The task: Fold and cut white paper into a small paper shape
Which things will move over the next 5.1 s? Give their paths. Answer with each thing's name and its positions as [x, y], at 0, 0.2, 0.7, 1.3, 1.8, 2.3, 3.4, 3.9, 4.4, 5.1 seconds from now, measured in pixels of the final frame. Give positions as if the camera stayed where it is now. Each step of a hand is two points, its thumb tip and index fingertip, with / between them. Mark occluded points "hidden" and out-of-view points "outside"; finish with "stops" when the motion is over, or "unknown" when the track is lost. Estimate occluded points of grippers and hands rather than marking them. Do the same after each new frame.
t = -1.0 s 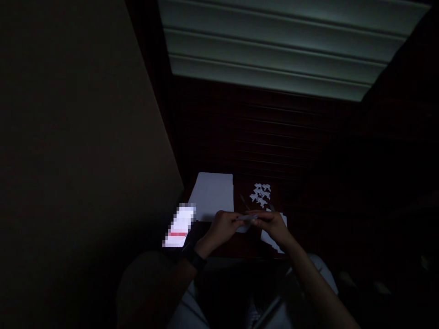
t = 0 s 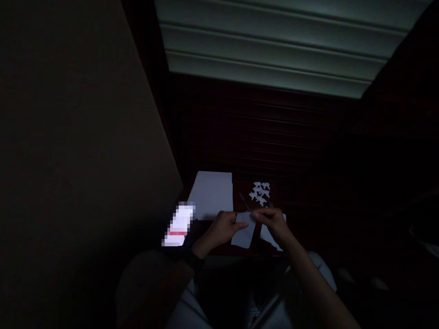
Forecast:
folded white paper sheet: [244, 230] [243, 233] [241, 234] [241, 241] [242, 243] [241, 247] [238, 252] [239, 247] [235, 245] [235, 239]
right hand: [256, 215]/[252, 213] [256, 213]/[254, 214] [255, 214]/[250, 214] [258, 216]/[253, 218] [253, 221]/[248, 223] [251, 226]/[248, 228] [247, 225]/[244, 231] [246, 228]/[247, 237] [246, 232]/[254, 242] [250, 232]/[252, 241]

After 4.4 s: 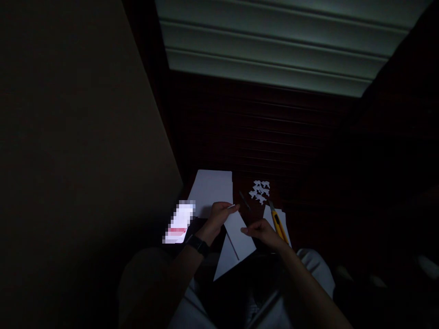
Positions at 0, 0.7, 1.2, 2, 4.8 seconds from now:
folded white paper sheet: [235, 242] [235, 236] [239, 227] [242, 231] [245, 224]
left hand: [240, 206]/[238, 211] [234, 202]/[233, 206] [233, 202]/[235, 204] [243, 223]/[245, 226] [233, 221]/[234, 221]
right hand: [246, 230]/[254, 240] [250, 230]/[252, 238] [257, 222]/[254, 215] [253, 220]/[250, 221] [265, 212]/[262, 222]

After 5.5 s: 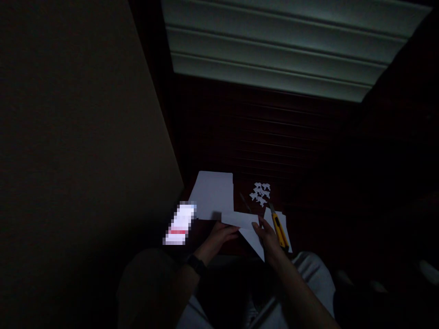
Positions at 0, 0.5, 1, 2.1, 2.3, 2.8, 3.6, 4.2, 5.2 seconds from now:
folded white paper sheet: [247, 228] [240, 231] [238, 225] [250, 233] [233, 214] [224, 213] [229, 219] [226, 221] [223, 215]
yellow utility knife: hidden hidden hidden [275, 218] [276, 219] [275, 219] [236, 230] hidden [247, 232]
left hand: [239, 227]/[240, 220] [236, 223]/[238, 224] [231, 218]/[231, 218] [232, 229]/[231, 223] [224, 220]/[220, 213] [221, 227]/[218, 220] [224, 241]/[223, 232] [225, 224]/[226, 223] [229, 225]/[228, 226]
right hand: [257, 224]/[255, 215] [250, 235]/[253, 222] [253, 231]/[257, 222] [261, 220]/[262, 213] [274, 218]/[278, 215] [278, 224]/[283, 226] [240, 237]/[241, 231] [244, 238]/[239, 228] [253, 237]/[250, 228]

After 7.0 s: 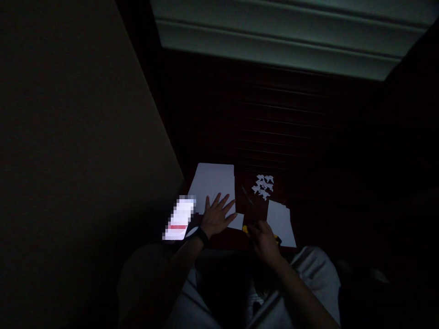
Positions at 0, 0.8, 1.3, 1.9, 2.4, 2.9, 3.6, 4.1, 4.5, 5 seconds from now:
right hand: [251, 234]/[247, 226] [255, 240]/[248, 229] [251, 237]/[247, 231] [257, 245]/[250, 233] [255, 240]/[249, 230] [255, 239]/[250, 231] [254, 242]/[248, 234] [251, 240]/[248, 234] [250, 238]/[247, 232] [247, 237]/[245, 234]

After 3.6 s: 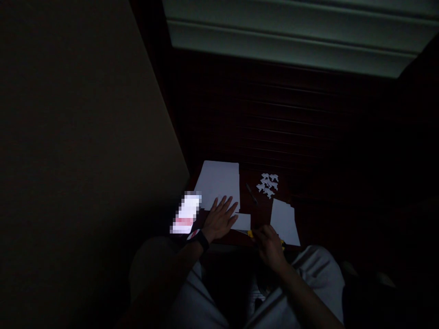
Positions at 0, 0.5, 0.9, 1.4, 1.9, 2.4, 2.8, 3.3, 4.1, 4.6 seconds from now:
yellow utility knife: [252, 234] [251, 233] [250, 232] [248, 232] [247, 232] [245, 233] [243, 233] [240, 234] [235, 236] [232, 237]
right hand: [257, 238]/[251, 231] [255, 237]/[252, 230] [254, 235]/[250, 229] [251, 234]/[249, 231] [250, 234]/[248, 234] [249, 235]/[245, 233] [247, 236]/[244, 235] [244, 236]/[239, 233] [240, 237]/[235, 235] [236, 238]/[233, 236]

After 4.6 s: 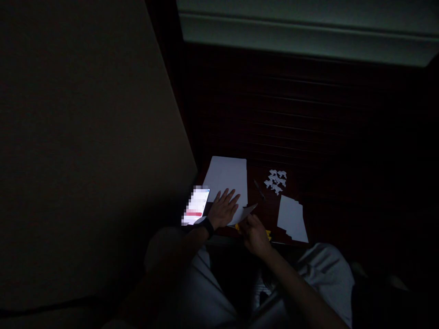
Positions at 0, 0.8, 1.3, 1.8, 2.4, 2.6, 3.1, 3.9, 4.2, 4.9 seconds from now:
folded white paper sheet: hidden [232, 209] [236, 220] [242, 228] [242, 228] [242, 228] [241, 227] [244, 226] [252, 222] [255, 218]
yellow utility knife: [243, 228] [284, 218] [296, 208] [304, 221] stops
white paper strip: hidden [249, 217] [252, 233] [239, 207] [280, 212] stops
right hand: [244, 231]/[241, 229] [288, 221]/[284, 213] [293, 207]/[296, 208] [272, 214]/[268, 207] [288, 217]/[289, 214] [284, 220]/[284, 216] [274, 226]/[272, 227] [262, 230]/[263, 240] [265, 230]/[267, 238] [263, 229]/[267, 235]

